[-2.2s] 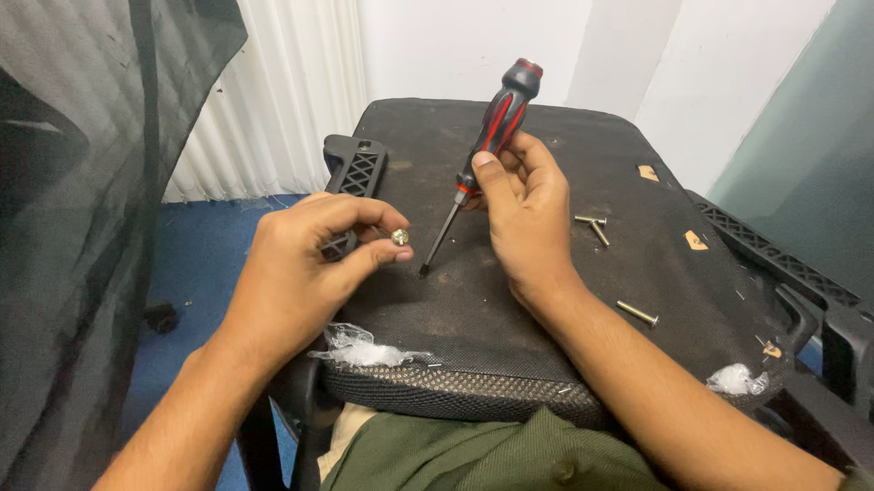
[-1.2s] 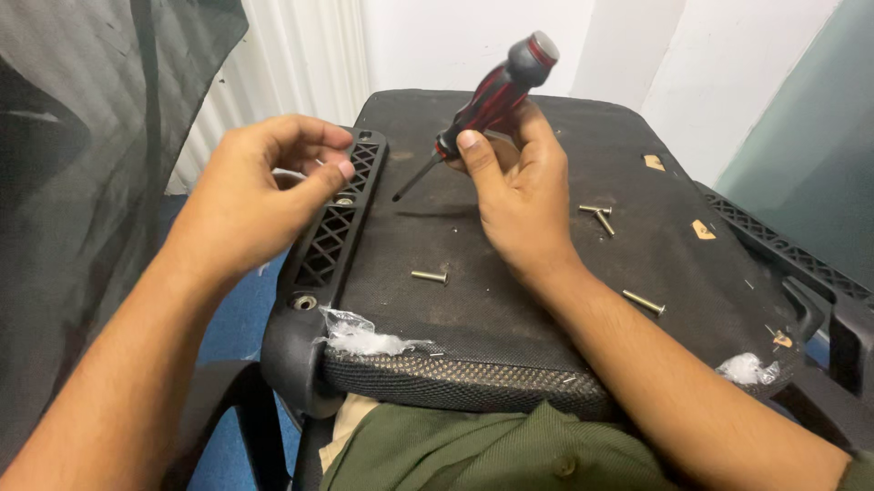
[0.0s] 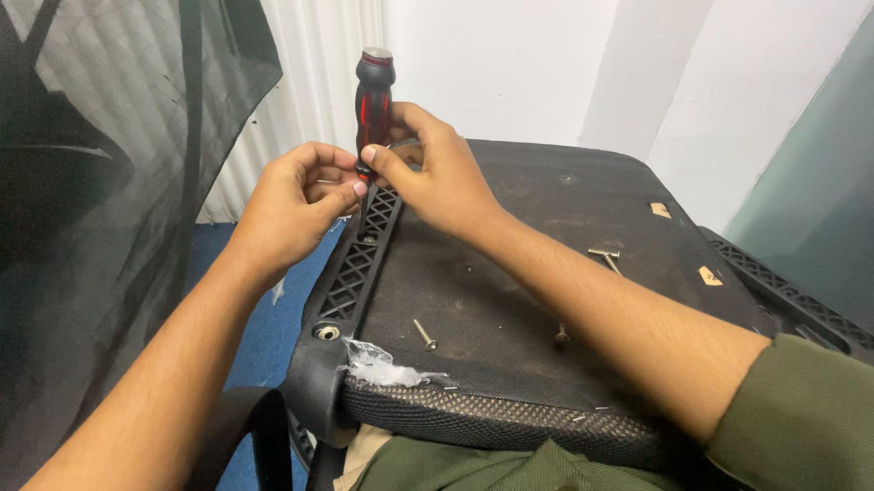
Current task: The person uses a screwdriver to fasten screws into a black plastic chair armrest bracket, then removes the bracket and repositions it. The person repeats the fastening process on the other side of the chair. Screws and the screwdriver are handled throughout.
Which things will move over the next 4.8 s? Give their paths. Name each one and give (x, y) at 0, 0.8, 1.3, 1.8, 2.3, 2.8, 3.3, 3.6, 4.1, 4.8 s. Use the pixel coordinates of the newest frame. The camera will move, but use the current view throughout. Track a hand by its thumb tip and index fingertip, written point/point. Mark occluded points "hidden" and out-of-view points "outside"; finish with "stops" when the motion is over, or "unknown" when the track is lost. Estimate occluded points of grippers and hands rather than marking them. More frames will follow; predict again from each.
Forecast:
red and black screwdriver: (370, 142) (359, 137) (364, 134) (345, 138) (353, 128) (355, 133) (355, 129) (352, 128) (345, 126) (371, 117)
left hand: (362, 186)/(357, 168) (357, 181)/(364, 165) (367, 182)/(360, 161) (334, 105)/(348, 80) (375, 122)/(343, 92) (360, 110)/(354, 76) (349, 96)/(347, 75) (371, 120)/(352, 98) (355, 114)/(340, 77) (378, 115)/(352, 89)
right hand: (367, 151)/(371, 116) (355, 151)/(363, 115) (350, 134)/(373, 124) (358, 135)/(337, 132) (340, 151)/(357, 127) (349, 166)/(347, 133) (350, 155)/(340, 139) (342, 165)/(375, 132) (358, 153)/(362, 141) (370, 151)/(366, 150)

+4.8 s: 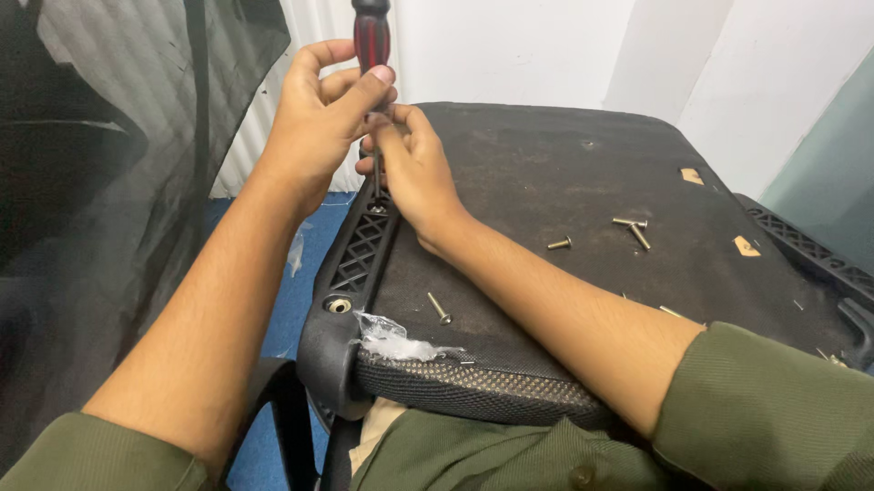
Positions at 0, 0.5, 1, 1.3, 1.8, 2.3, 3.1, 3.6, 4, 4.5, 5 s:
red and black screwdriver: (374, 79) (377, 84) (359, 81) (358, 83) (362, 88) (377, 87) (372, 89) (370, 92) (373, 90) (370, 88) (359, 88)
left hand: (382, 76)/(353, 48) (390, 95)/(374, 54) (378, 81)/(366, 58) (383, 84)/(367, 57) (399, 94)/(381, 83) (401, 98)/(383, 78) (400, 98)/(385, 81) (408, 101)/(380, 88) (388, 103)/(381, 83) (382, 114)/(383, 87) (377, 103)/(377, 80)
right hand: (375, 118)/(371, 117) (362, 124)/(371, 117) (363, 127)/(370, 112) (372, 121)/(350, 120) (368, 135)/(372, 119) (365, 139)/(385, 118) (377, 129)/(368, 117) (366, 145)/(371, 135) (375, 143)/(366, 136) (366, 151)/(364, 154) (364, 162)/(360, 158)

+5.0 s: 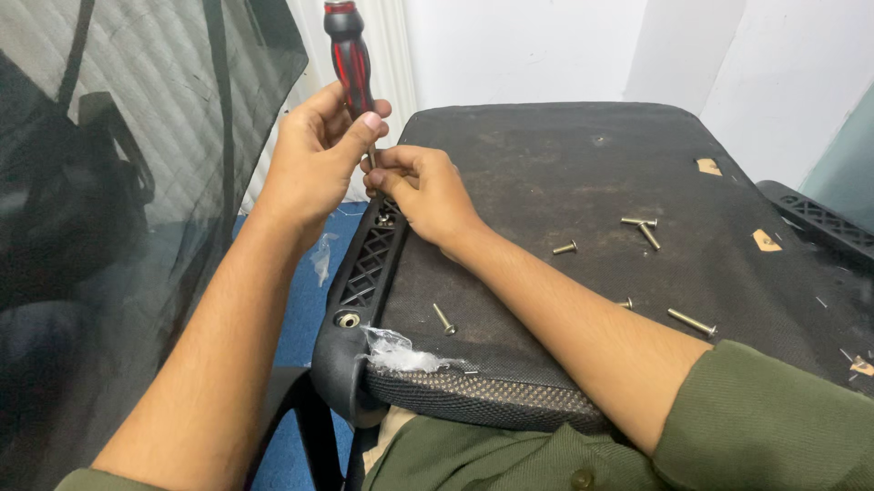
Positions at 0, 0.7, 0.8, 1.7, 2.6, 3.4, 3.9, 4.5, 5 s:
red and black screwdriver: (361, 102) (362, 98) (361, 99) (340, 106) (372, 98) (362, 99) (365, 99) (398, 92) (452, 74)
silver screw: (385, 220) (385, 220) (385, 220) (385, 220) (385, 220) (385, 220) (385, 220) (385, 220) (404, 208)
left hand: (378, 117)/(378, 93) (381, 133)/(374, 103) (386, 134)/(368, 104) (374, 114)/(352, 94) (363, 98)/(356, 57) (370, 91)/(356, 61) (383, 109)/(366, 81) (376, 221)/(376, 188) (395, 213)/(367, 220)
right hand: (371, 174)/(367, 169) (365, 178)/(371, 165) (363, 179)/(376, 163) (366, 187)/(368, 177) (377, 177)/(367, 175) (371, 179)/(368, 176) (369, 179)/(359, 168) (390, 161)/(379, 148) (423, 135)/(417, 122)

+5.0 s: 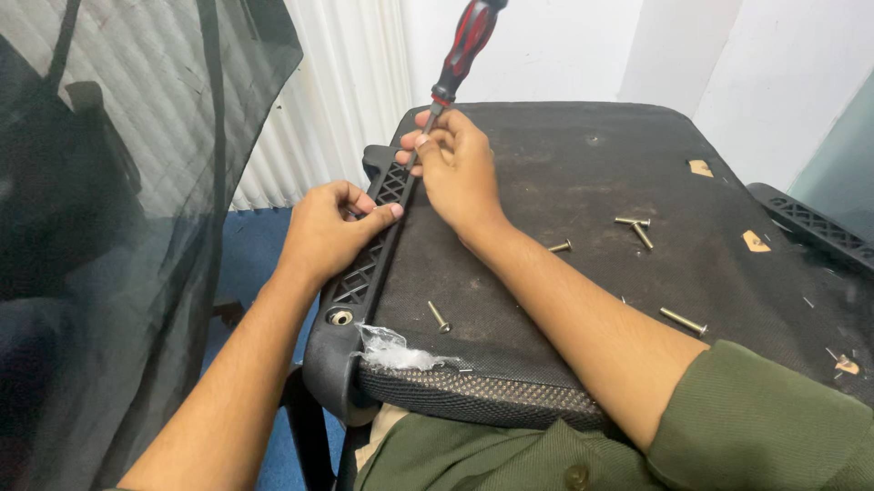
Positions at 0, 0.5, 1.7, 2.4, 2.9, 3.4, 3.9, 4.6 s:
red and black screwdriver: (453, 74) (520, 59) (457, 67) (353, 49) (358, 59) (360, 57) (361, 61) (383, 56)
silver screw: (399, 206) (420, 196) (555, 265) stops
left hand: (394, 211)/(367, 218) (426, 208)/(421, 195) (416, 137)/(403, 103) (364, 43)/(353, 12) (368, 57)/(357, 31) (370, 59)/(362, 30) (370, 60)/(362, 32) (413, 62)/(370, 28)
right hand: (424, 134)/(418, 122) (466, 94)/(465, 82) (448, 126)/(440, 93) (460, 129)/(456, 111) (458, 129)/(450, 116) (455, 130)/(450, 117) (457, 131)/(451, 116) (447, 137)/(446, 123)

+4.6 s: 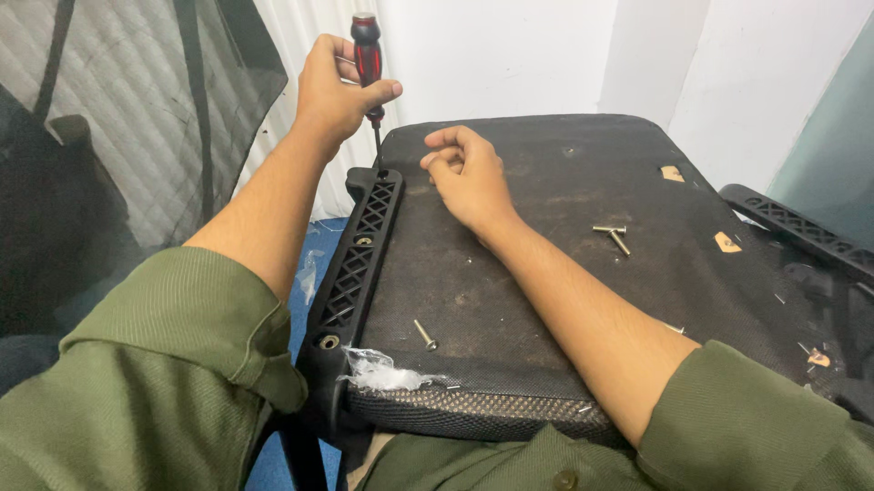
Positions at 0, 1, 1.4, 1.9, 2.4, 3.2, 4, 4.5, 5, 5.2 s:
red and black screwdriver: (371, 85) (371, 88) (385, 82) (382, 88) (391, 92) (391, 97) (389, 92) (389, 99) (396, 92) (395, 94)
left hand: (400, 89)/(358, 59) (404, 95)/(358, 75) (389, 97)/(387, 77) (403, 101)/(376, 88) (403, 123)/(391, 107) (403, 120)/(401, 105) (414, 118)/(392, 111) (411, 118)/(396, 93) (410, 105)/(406, 88) (416, 115)/(393, 107)
right hand: (435, 159)/(434, 145) (359, 63)/(387, 49) (386, 46)/(372, 43) (376, 74)/(386, 55) (378, 70)/(398, 52) (381, 66)/(397, 49) (365, 67)/(378, 45) (381, 65)/(392, 42) (389, 64)/(401, 30) (369, 65)/(386, 29)

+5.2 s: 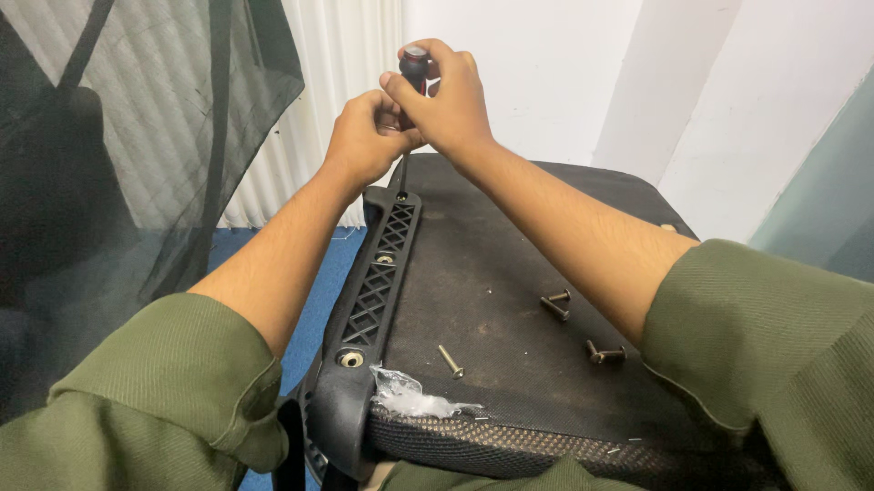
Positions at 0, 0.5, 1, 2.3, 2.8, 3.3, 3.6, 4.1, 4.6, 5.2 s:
red and black screwdriver: (408, 112) (400, 110) (398, 109) (406, 107) (414, 104) (415, 104) (415, 103) (500, 106) (552, 182) (542, 192)
left hand: (427, 134)/(404, 123) (417, 141)/(406, 128) (415, 138)/(404, 123) (423, 145)/(401, 126) (422, 149)/(405, 133) (412, 155)/(407, 147) (395, 179)/(398, 164) (395, 196)/(384, 197) (392, 182)/(392, 183) (391, 179)/(378, 186)
right hand: (387, 81)/(407, 50) (392, 79)/(405, 47) (393, 70)/(404, 35) (392, 82)/(416, 49) (396, 80)/(419, 57) (395, 77)/(416, 59) (424, 80)/(433, 41) (519, 80)/(536, 45) (586, 162)/(587, 159) (575, 176)/(577, 178)

